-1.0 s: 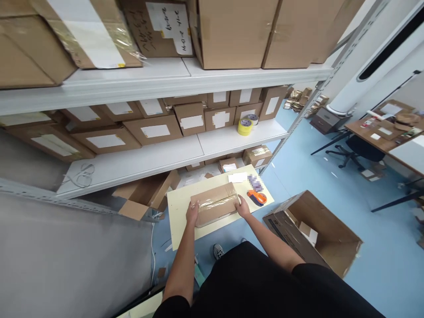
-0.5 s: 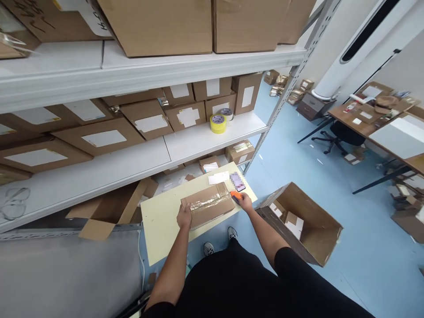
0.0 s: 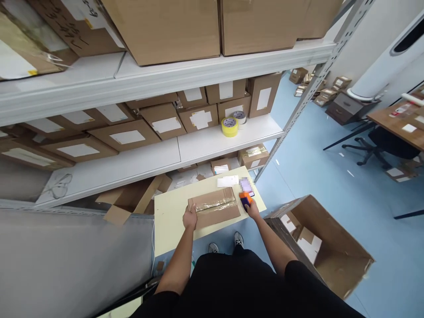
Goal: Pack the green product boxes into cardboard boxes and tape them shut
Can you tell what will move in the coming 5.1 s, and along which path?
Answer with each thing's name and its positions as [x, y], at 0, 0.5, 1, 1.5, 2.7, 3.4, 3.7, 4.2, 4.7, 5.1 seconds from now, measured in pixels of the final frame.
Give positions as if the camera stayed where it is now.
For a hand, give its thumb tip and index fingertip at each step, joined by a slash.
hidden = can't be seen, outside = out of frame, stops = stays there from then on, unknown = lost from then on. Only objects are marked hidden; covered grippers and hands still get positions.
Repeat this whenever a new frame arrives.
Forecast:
orange and blue tape dispenser: [235, 200] [224, 196] [225, 203] [225, 198] [220, 203] [219, 205] [217, 204] [219, 205] [246, 196] [237, 201]
left hand: [193, 204]/[190, 205] [196, 204]/[186, 203] [218, 196]/[220, 194] [222, 195]/[224, 198] [181, 212]/[182, 214] [195, 212]/[195, 215] [189, 216]/[189, 218] [193, 210]/[197, 211] [193, 210]/[195, 208] [185, 212]/[190, 211]

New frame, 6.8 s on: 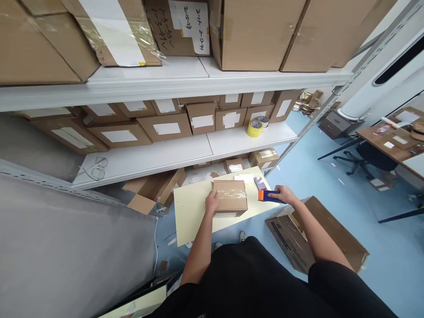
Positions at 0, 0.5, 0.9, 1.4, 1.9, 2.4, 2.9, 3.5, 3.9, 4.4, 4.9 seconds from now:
small taped cardboard box: [229, 197] [205, 201] [219, 200] [234, 199] [219, 198] [212, 200] [215, 199] [213, 200] [212, 199] [214, 200] [217, 192]
orange and blue tape dispenser: [269, 196] [214, 199] [214, 202] [277, 196] [244, 194] [210, 198] [250, 187] [243, 201] [252, 198] [255, 201] [255, 201]
left hand: [218, 191]/[216, 193] [184, 193]/[181, 195] unknown
right hand: [268, 194]/[276, 194] [216, 197]/[224, 197] [215, 201]/[220, 197] [274, 193]/[279, 193] [246, 193]/[253, 192] [207, 197]/[212, 191] [243, 180]/[244, 176] [245, 202]/[247, 201] [253, 200]/[252, 199] [232, 194]/[226, 194] [239, 196]/[235, 193]

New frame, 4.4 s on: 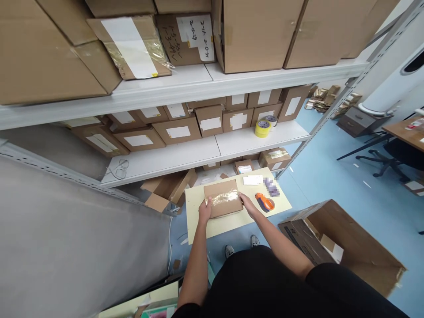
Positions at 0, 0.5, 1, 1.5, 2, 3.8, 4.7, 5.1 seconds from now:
small taped cardboard box: [223, 199] [226, 192] stops
white shipping label: hidden hidden hidden hidden hidden [256, 181] [234, 173] [236, 174]
left hand: [210, 197]/[210, 196] [215, 205]/[214, 202] [231, 185]/[229, 181] unknown
right hand: [240, 193]/[234, 193] [246, 195]/[243, 192] [256, 185]/[255, 179] [254, 185]/[254, 179] [255, 187]/[251, 182] [272, 172]/[270, 174] [250, 180]/[247, 182] [251, 179]/[249, 183]

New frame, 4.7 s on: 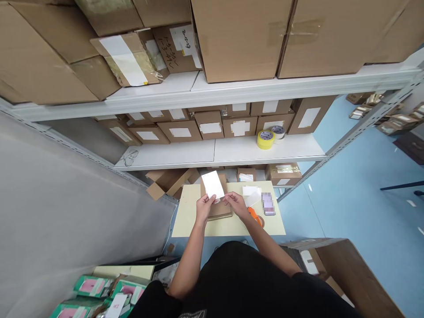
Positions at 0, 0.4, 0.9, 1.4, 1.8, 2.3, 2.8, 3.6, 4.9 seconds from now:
white shipping label: [213, 185] [215, 186] [222, 198] [221, 196] [219, 188] [208, 190] [204, 193] [164, 189] [220, 202]
label backing paper: hidden hidden hidden hidden hidden [203, 196] [183, 187] [130, 208] hidden
left hand: [217, 195]/[216, 193] [219, 198]/[215, 193] [225, 200]/[227, 197] [221, 196]/[222, 195] [224, 200]/[222, 195] [203, 192]/[208, 194] [175, 185]/[180, 186] [124, 211]/[131, 211] [217, 208]/[214, 210]
right hand: [225, 197]/[224, 198] [225, 196]/[225, 199] [226, 197]/[224, 201] [225, 197]/[224, 200] [225, 196]/[223, 199] [210, 192]/[211, 195] [213, 190]/[217, 194] [157, 190]/[161, 191] [225, 207]/[230, 198]

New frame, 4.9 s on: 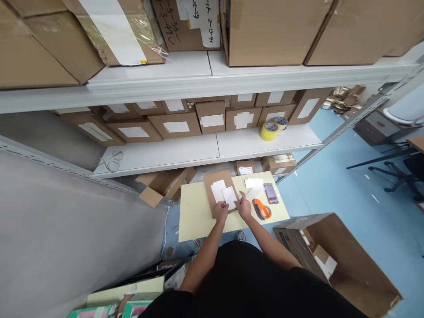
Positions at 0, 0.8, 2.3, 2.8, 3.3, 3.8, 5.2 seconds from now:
small taped cardboard box: [221, 193] [221, 193] [235, 191] [297, 215] [317, 237] stops
left hand: [227, 204]/[225, 207] [230, 205]/[226, 199] [220, 209]/[222, 200] [321, 224]/[319, 216] [371, 223]/[367, 214] [334, 210]/[332, 201] [238, 220]/[234, 214]
right hand: [236, 202]/[238, 193] [238, 202]/[240, 197] [249, 220]/[251, 214] [350, 260]/[353, 253] outside [362, 229]/[364, 218] [257, 214]/[261, 213]

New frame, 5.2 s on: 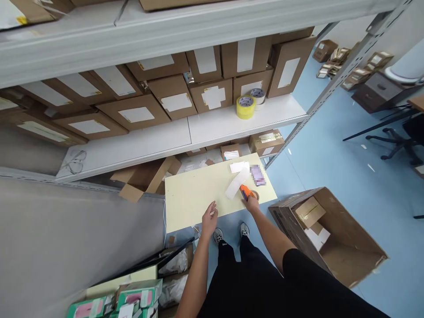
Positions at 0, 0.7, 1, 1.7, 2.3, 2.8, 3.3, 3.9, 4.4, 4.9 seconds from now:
orange and blue tape dispenser: [248, 193] [248, 196] [248, 196] [248, 196] [247, 196] [248, 190] [243, 176] [246, 189] [227, 189] [210, 185]
folded strip of white labels: [238, 178] [242, 178] [242, 179] [243, 176] [242, 161] [237, 168] [239, 169] hidden hidden hidden
left hand: [217, 209]/[215, 202] [236, 192]/[237, 185] [232, 188]/[235, 182] [238, 185]/[240, 186] [232, 167]/[237, 165] [231, 179]/[231, 169] [228, 176]/[229, 169] [244, 204]/[245, 202] [211, 197]/[213, 195] [176, 187]/[184, 187]
right hand: [242, 198]/[246, 198] [245, 201]/[247, 200] [247, 201]/[249, 200] [247, 201]/[249, 200] [247, 201]/[248, 200] [248, 194]/[247, 187] [246, 186]/[246, 179] [250, 195]/[249, 192] [230, 200]/[228, 183] [209, 197]/[209, 182]

